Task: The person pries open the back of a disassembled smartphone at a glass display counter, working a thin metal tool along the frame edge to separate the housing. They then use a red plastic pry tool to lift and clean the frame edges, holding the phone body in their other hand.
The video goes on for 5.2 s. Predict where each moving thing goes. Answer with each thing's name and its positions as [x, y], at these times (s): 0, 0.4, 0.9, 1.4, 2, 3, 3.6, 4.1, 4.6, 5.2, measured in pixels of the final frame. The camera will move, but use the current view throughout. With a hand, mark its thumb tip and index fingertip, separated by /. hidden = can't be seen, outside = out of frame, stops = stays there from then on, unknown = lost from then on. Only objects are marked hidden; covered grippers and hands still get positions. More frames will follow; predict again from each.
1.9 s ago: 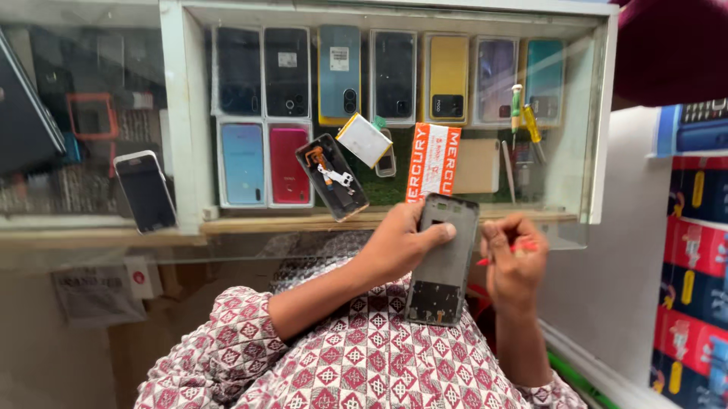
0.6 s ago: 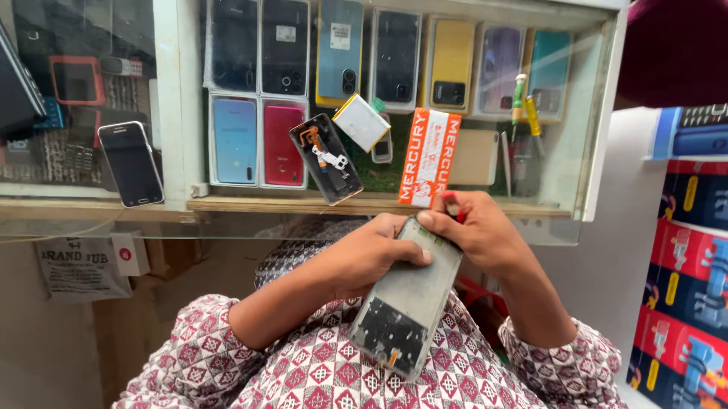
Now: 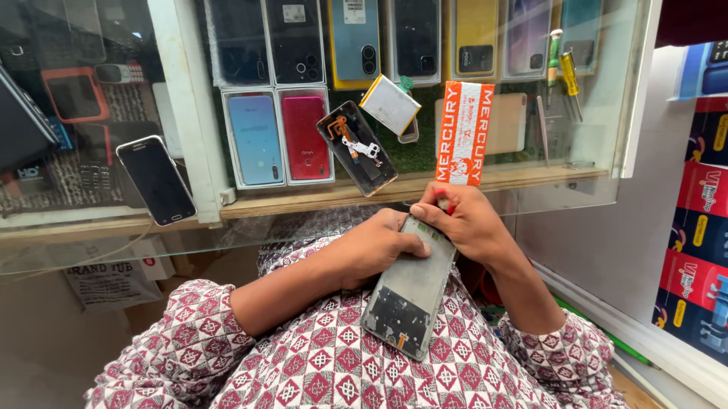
gray smartphone frame: [411, 286] [406, 282] [428, 280] [440, 222] [454, 174] [446, 160] [432, 172] stops
red plastic brush tool: [448, 208] [442, 193] [443, 218] [567, 153] [612, 150] stops
yellow-handled screwdriver: [571, 83] [571, 83] [571, 83] [571, 83] [578, 79] [542, 148] [508, 173] [483, 193] [493, 193] [498, 191]
left hand: [426, 249]/[431, 251] [423, 247]/[428, 246] [449, 247]/[446, 243] [453, 191]/[459, 195] [472, 148]/[473, 151] [471, 143]/[458, 148] [451, 159]/[446, 151] [459, 162]/[446, 159] [459, 161]/[444, 158] [458, 156]/[430, 154]
right hand: [416, 211]/[423, 217] [415, 211]/[418, 210] [444, 221]/[454, 210] [548, 153]/[562, 147] [588, 80]/[616, 53] [549, 150]/[546, 144] [521, 157]/[506, 155] [491, 184]/[491, 175] [500, 183]/[501, 168] [508, 168]/[497, 163]

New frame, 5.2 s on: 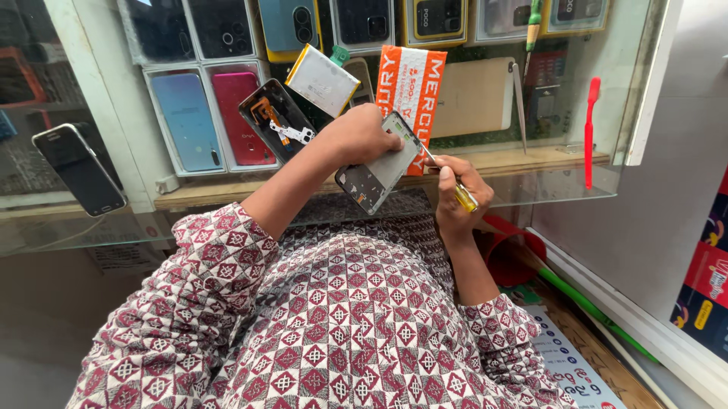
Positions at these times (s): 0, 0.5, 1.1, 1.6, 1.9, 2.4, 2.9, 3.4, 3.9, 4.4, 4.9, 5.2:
yellow-handled screwdriver: [453, 184] [445, 182] [444, 187] [444, 185] [444, 178] [447, 185] [444, 181] [439, 175] [433, 168] [442, 176] [427, 162] [426, 160]
right hand: [446, 164]/[437, 156] [440, 163]/[435, 159] [440, 169]/[434, 163] [438, 169]/[433, 165] [434, 165]/[430, 159] [436, 164]/[432, 154] [435, 162]/[431, 157] [430, 158]/[426, 153] [428, 156]/[425, 147] [428, 153]/[424, 143] [416, 145]/[415, 135] [416, 140]/[413, 133]

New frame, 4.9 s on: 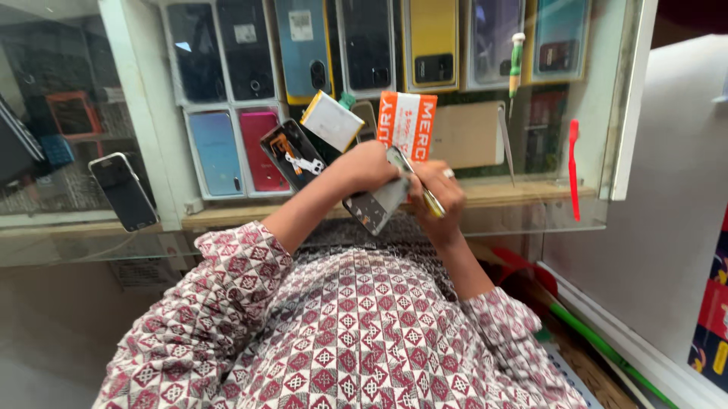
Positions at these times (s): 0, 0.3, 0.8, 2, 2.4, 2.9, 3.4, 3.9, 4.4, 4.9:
yellow-handled screwdriver: [424, 191] [423, 189] [416, 183] [421, 190] [422, 187] [424, 181] [421, 181] [421, 187] [462, 169] [421, 139]
left hand: [402, 170]/[385, 170] [407, 173]/[387, 169] [404, 170]/[382, 171] [405, 174]/[388, 168] [410, 172]/[397, 162] [409, 175]/[390, 172] [413, 171]/[391, 166] [410, 170]/[393, 169] [404, 179]/[387, 173] [392, 176]/[376, 170]
right hand: [413, 175]/[412, 167] [412, 171]/[410, 165] [409, 170]/[408, 165] [410, 171]/[407, 165] [412, 167]/[408, 158] [410, 163]/[405, 156] [406, 162]/[404, 157] [410, 166]/[409, 162] [443, 152]/[432, 141] [392, 137]/[391, 140]

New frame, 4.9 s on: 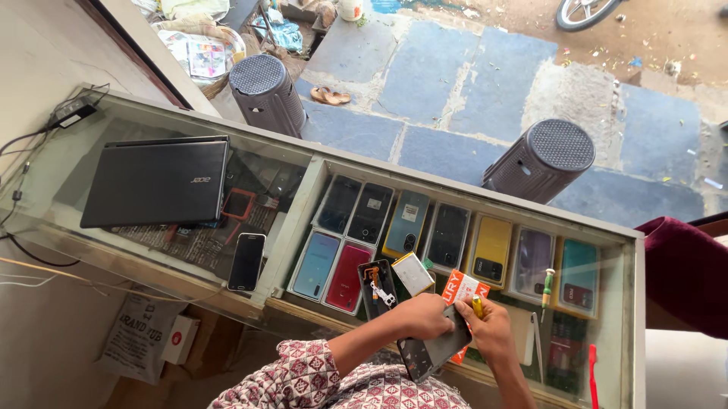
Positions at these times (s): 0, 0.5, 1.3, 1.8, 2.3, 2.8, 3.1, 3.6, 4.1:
gray smartphone frame: [436, 342] [435, 341] [421, 348] [418, 342] [417, 347] [420, 349] [421, 348] [425, 350] [427, 352]
yellow-handled screwdriver: [478, 310] [481, 308] [455, 326] [486, 329] [474, 327] [479, 333] [485, 342] [481, 328] [483, 328]
left hand: [451, 328]/[436, 321] [447, 324]/[434, 324] [436, 326]/[426, 326] [435, 325]/[427, 320] [438, 330]/[427, 327] [443, 333]/[433, 328] [442, 332]/[435, 329] [447, 338]/[438, 331] [451, 341]/[442, 334]
right hand: [458, 301]/[454, 303] [458, 301]/[457, 301] [451, 314]/[458, 314] [463, 317]/[454, 313] [455, 315]/[450, 320] [462, 321]/[459, 326] [469, 336]/[460, 328] [461, 313]/[455, 317] [466, 316]/[463, 321]

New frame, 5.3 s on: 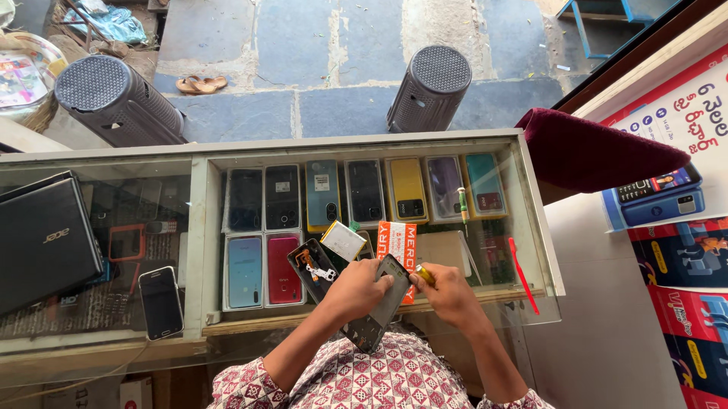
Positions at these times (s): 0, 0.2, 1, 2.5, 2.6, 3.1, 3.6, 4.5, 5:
gray smartphone frame: [377, 303] [378, 303] [383, 290] [378, 295] [376, 293] [381, 291] [371, 279] [380, 264] [385, 258]
yellow-handled screwdriver: [428, 277] [417, 282] [427, 268] [450, 305] [450, 318] [454, 297] [432, 297] [417, 306] [402, 295]
left hand: [391, 278]/[385, 276] [392, 276]/[384, 272] [392, 260]/[387, 261] [383, 266]/[379, 268] [379, 264]/[377, 267] [389, 273]/[391, 264] [374, 281]/[374, 263] [384, 266]/[378, 251] [392, 262]/[383, 244]
right hand: [412, 280]/[417, 282] [412, 283]/[419, 276] [411, 268]/[409, 270] [434, 305]/[440, 305] [437, 318]/[435, 310] [432, 287]/[442, 286] [414, 286]/[414, 288] [411, 296]/[416, 291] [397, 286]/[404, 280]

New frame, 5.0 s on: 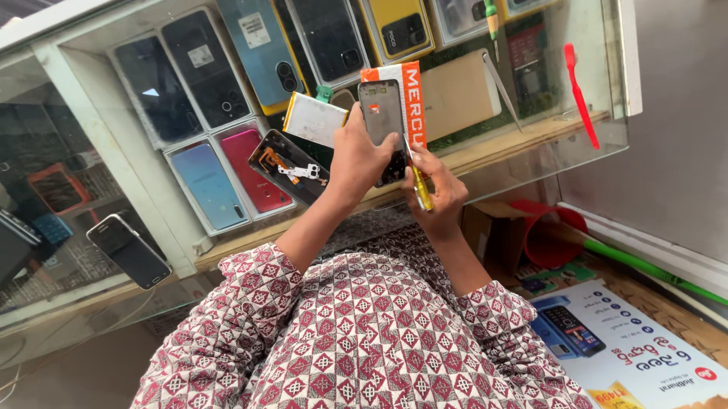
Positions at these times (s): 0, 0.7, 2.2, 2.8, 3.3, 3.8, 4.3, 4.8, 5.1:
gray smartphone frame: [384, 132] [384, 131] [383, 129] [383, 129] [383, 129] [382, 130] [380, 131] [391, 134] [393, 120]
yellow-handled screwdriver: [419, 181] [412, 191] [417, 175] [415, 166] [416, 174] [412, 153] [443, 169] [445, 153] [461, 123]
orange and white Mercury box: [396, 115] [396, 115] [396, 115] [396, 115] [396, 115] [396, 115] [396, 115] [391, 98] [389, 79]
left hand: [396, 135]/[377, 110] [395, 135]/[378, 134] [395, 135]/[385, 128] [394, 135]/[383, 129] [394, 135]/[384, 131] [393, 135]/[385, 133] [392, 131]/[384, 122] [393, 143]/[375, 115] [390, 117]/[380, 106]
right hand: [409, 169]/[417, 159] [406, 180]/[409, 166] [408, 165]/[415, 159] [406, 154]/[413, 150] [404, 152]/[412, 146] [404, 142]/[411, 131] [433, 155]/[439, 146] [435, 140]/[438, 126] [466, 113]/[455, 100]

